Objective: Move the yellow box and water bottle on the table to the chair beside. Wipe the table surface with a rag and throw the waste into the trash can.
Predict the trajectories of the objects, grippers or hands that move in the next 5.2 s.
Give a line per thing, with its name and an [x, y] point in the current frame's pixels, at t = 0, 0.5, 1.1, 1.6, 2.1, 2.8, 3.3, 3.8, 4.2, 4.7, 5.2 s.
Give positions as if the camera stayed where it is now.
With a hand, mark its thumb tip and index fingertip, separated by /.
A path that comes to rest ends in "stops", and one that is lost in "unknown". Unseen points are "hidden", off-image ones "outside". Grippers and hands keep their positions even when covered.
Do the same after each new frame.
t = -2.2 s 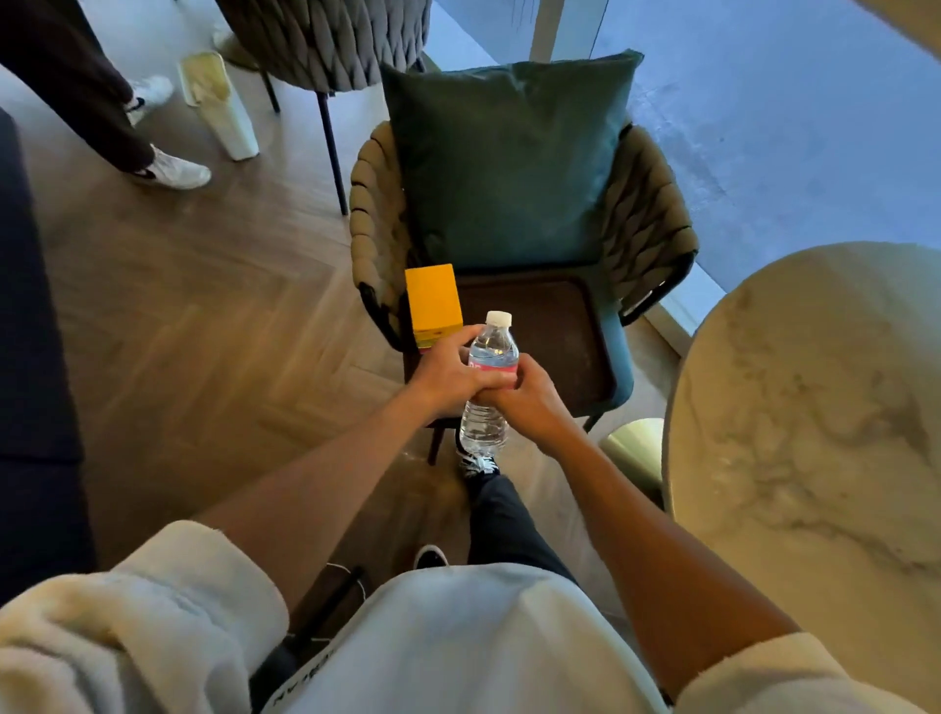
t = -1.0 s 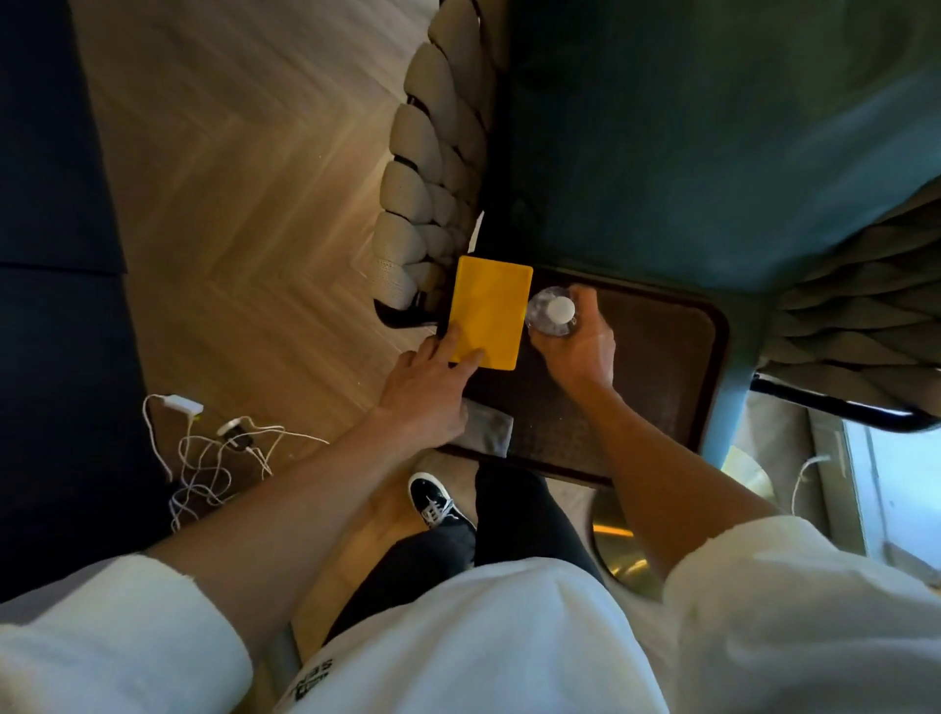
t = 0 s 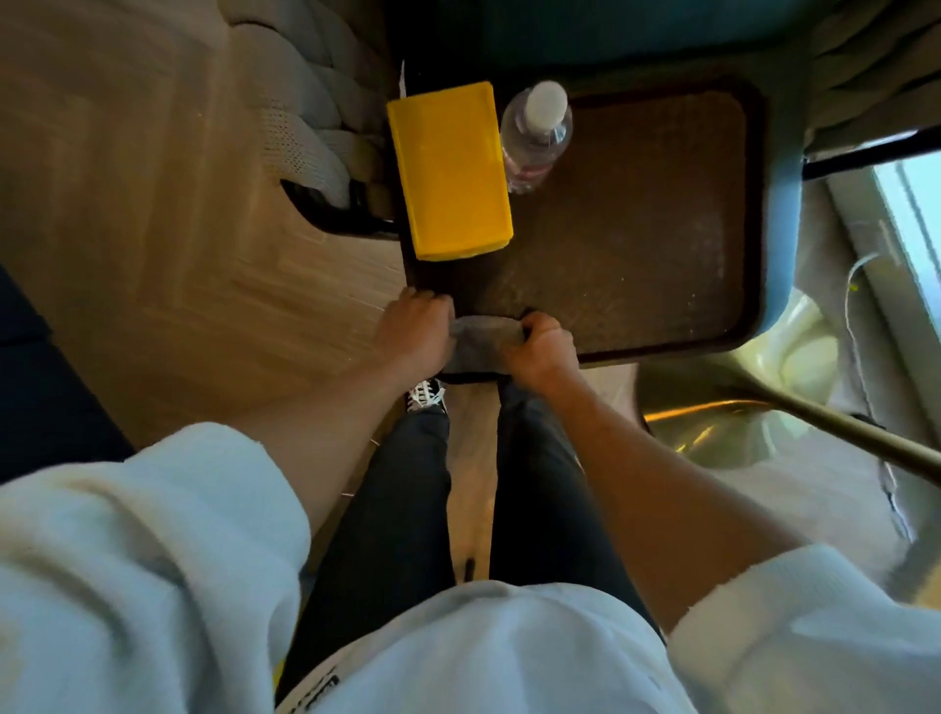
gray folded rag: [484, 346] [591, 577] outside outside outside outside outside outside outside outside outside
left hand: [454, 332]/[450, 311] [533, 443]/[532, 428] outside outside outside outside outside outside outside outside outside
right hand: [506, 340]/[514, 331] [570, 490]/[584, 482] outside outside outside outside outside outside outside outside outside

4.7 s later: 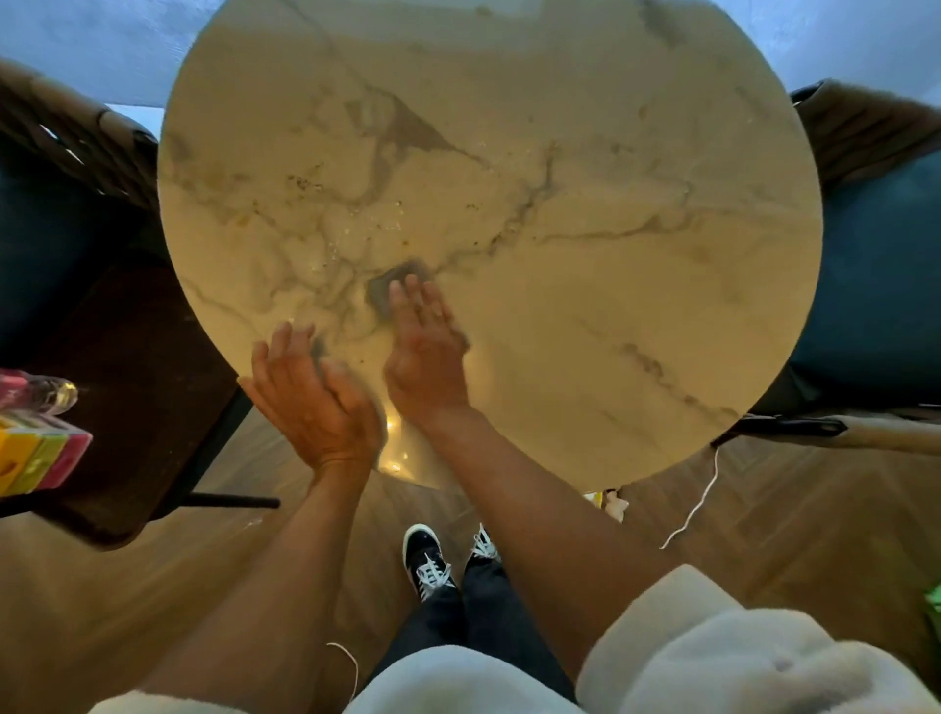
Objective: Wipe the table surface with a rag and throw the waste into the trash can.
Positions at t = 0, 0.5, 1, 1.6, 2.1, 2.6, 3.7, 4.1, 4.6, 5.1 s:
gray folded rag: [394, 289] [682, 268] [647, 224] [428, 237] [791, 197] [450, 206] [538, 115] [427, 195] [689, 189] [370, 285]
left hand: [325, 362]/[307, 325] [346, 352]/[315, 325] [338, 348]/[314, 324] [350, 351]/[314, 322] [504, 298]/[479, 257] [490, 287]/[449, 250] [484, 288]/[444, 253] [471, 279]/[429, 245] [462, 286]/[439, 243] [357, 357]/[323, 320]
right hand: [400, 331]/[399, 286] [691, 286]/[700, 262] [644, 249]/[656, 225] [452, 252]/[440, 221] [797, 212]/[810, 191] [465, 242]/[451, 206] [558, 136]/[543, 110] [451, 212]/[424, 184] [701, 212]/[696, 183] [395, 316]/[380, 273]

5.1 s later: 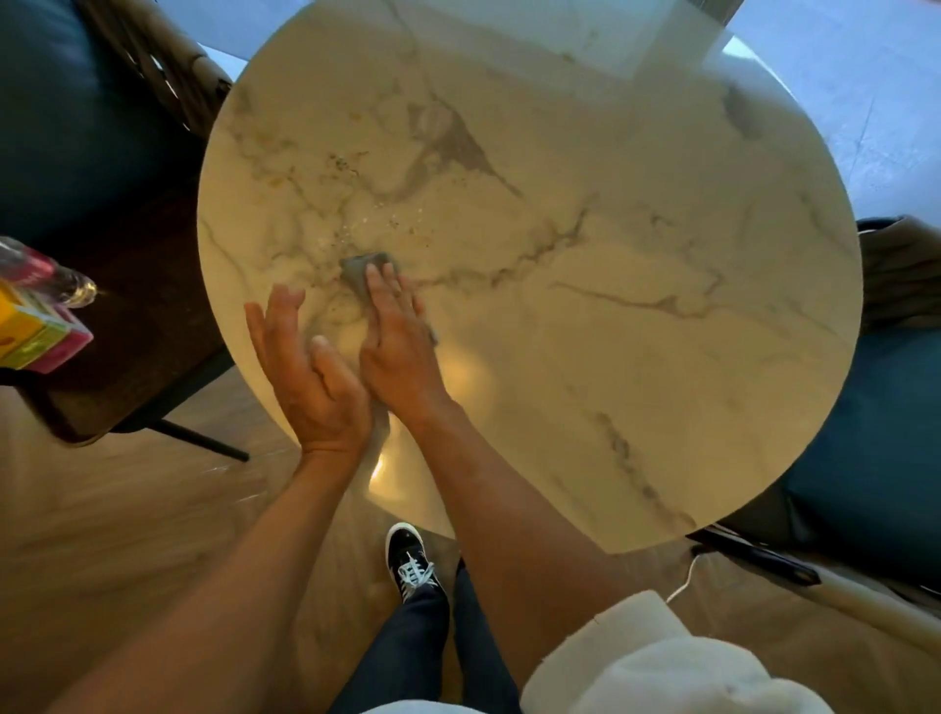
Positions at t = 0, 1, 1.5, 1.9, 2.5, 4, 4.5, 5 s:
gray folded rag: [363, 275] [641, 89] [394, 199] [695, 69] [610, 26] [430, 139] [461, 81] [343, 215]
left hand: [319, 337]/[300, 293] [489, 313]/[470, 274] [488, 304]/[487, 283] [518, 208]/[500, 173] [515, 201]/[485, 165] [480, 204]/[482, 190] [264, 328]/[242, 307] [265, 325]/[229, 302]
right hand: [376, 312]/[378, 267] [639, 110]/[648, 83] [422, 221]/[393, 191] [704, 82]/[703, 60] [619, 43]/[617, 19] [461, 155]/[430, 125] [476, 110]/[463, 74] [366, 206]/[340, 186]

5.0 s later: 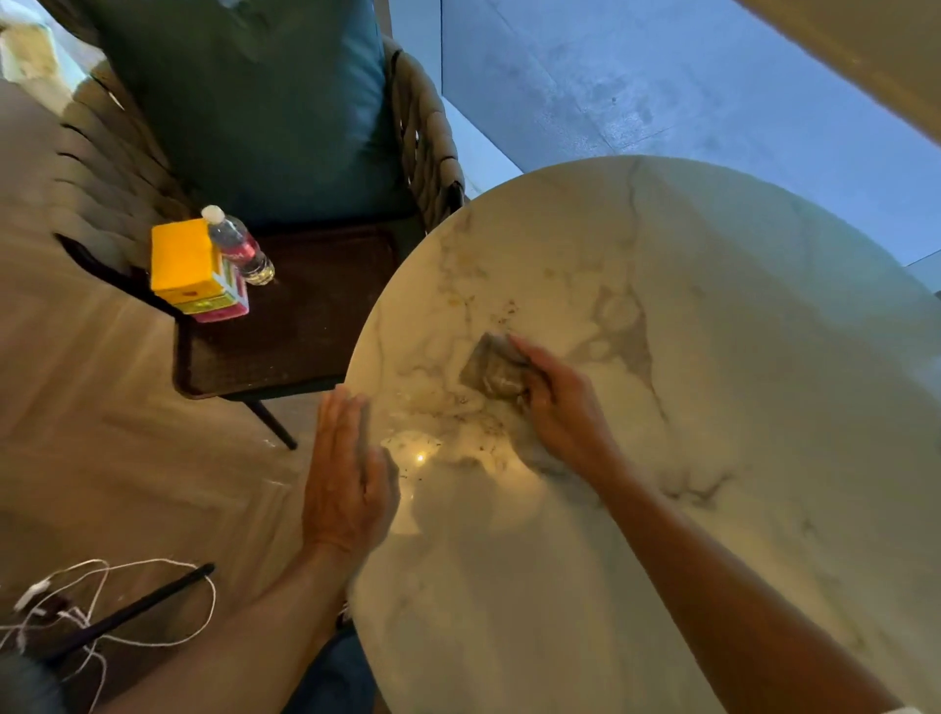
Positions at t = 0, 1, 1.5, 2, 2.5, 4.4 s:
gray folded rag: [496, 368] [442, 362] [489, 211] [387, 414] [674, 397] [308, 460]
left hand: [377, 440]/[361, 393] [372, 437]/[354, 389] [369, 434]/[348, 388] [365, 440]/[337, 388] [366, 445]/[349, 393] [330, 447]/[351, 429]
right hand: [520, 373]/[507, 341] [473, 376]/[442, 349] [506, 240]/[480, 222] [414, 434]/[382, 411] [697, 443]/[681, 394] [311, 489]/[321, 438]

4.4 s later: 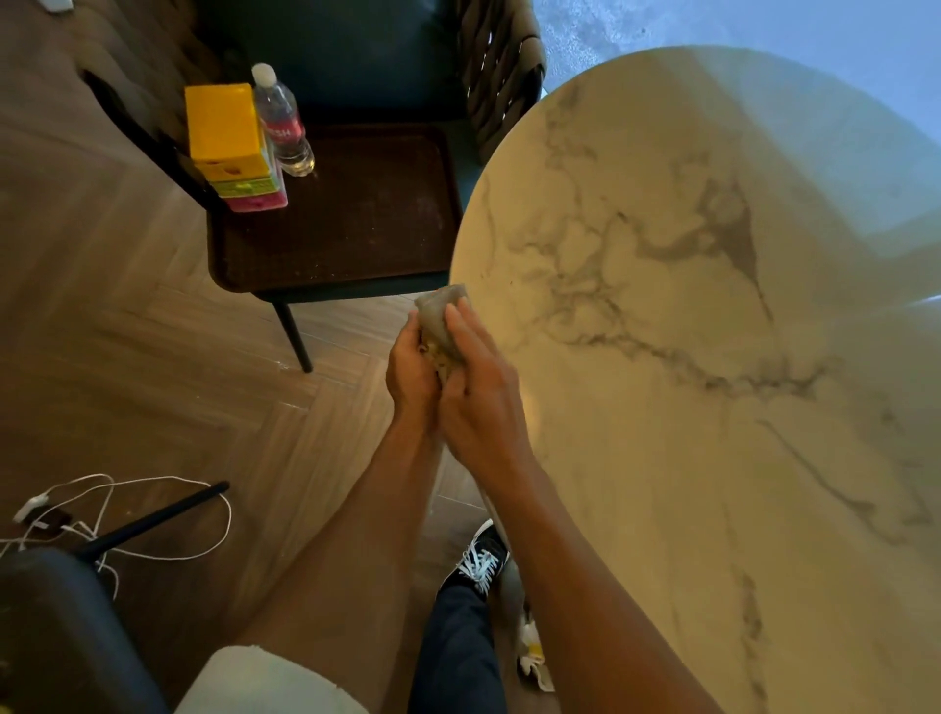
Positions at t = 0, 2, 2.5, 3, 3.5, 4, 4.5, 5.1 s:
gray folded rag: [440, 318] hidden hidden [589, 655] [593, 656] [596, 674] outside outside

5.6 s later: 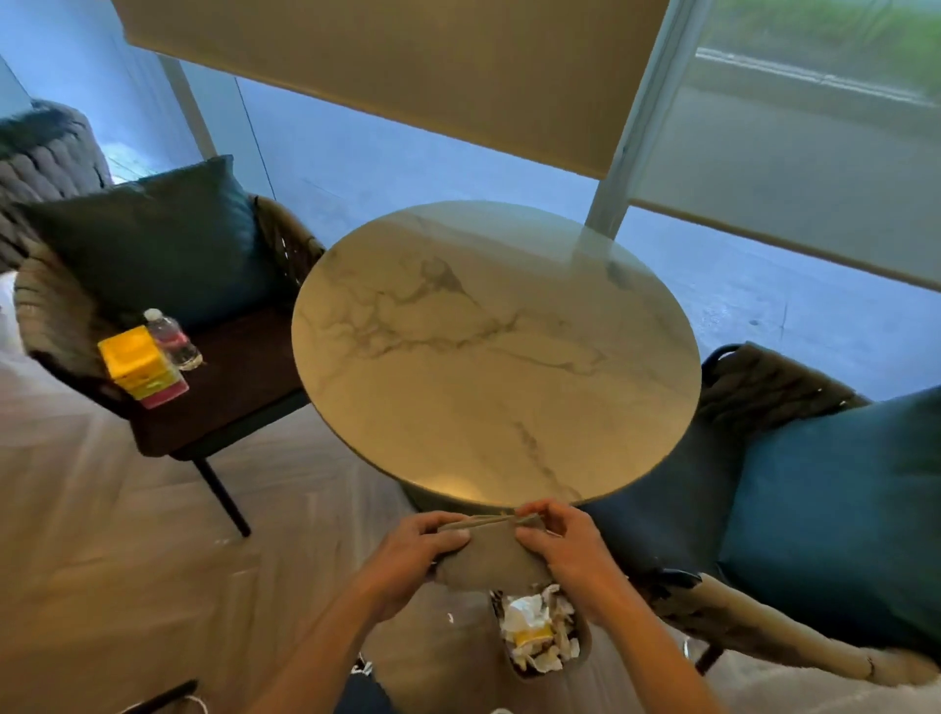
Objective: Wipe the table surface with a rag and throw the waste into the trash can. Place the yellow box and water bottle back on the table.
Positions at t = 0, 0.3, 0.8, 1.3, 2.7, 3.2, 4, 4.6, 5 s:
yellow-topped stack of boxes: [141, 365] [141, 365] [141, 365] [141, 365] [144, 365] [117, 352] [248, 290] [414, 378] [412, 377]
gray folded rag: [491, 552] [376, 500] [215, 425] [179, 403] [184, 425] stops
left hand: [470, 535]/[478, 527] [355, 484]/[355, 474] [171, 442]/[168, 430] [148, 420]/[152, 399] [118, 363]/[125, 375] [89, 347]/[99, 353] [210, 277]/[223, 289] [386, 360]/[389, 371] [373, 394]/[386, 346]
right hand: [513, 531]/[511, 518] [394, 476]/[387, 464] [230, 397]/[229, 386] [199, 373]/[182, 376] [133, 351]/[154, 359] [104, 341]/[123, 348] [216, 276]/[247, 299] [406, 380]/[407, 392] [411, 389]/[448, 392]

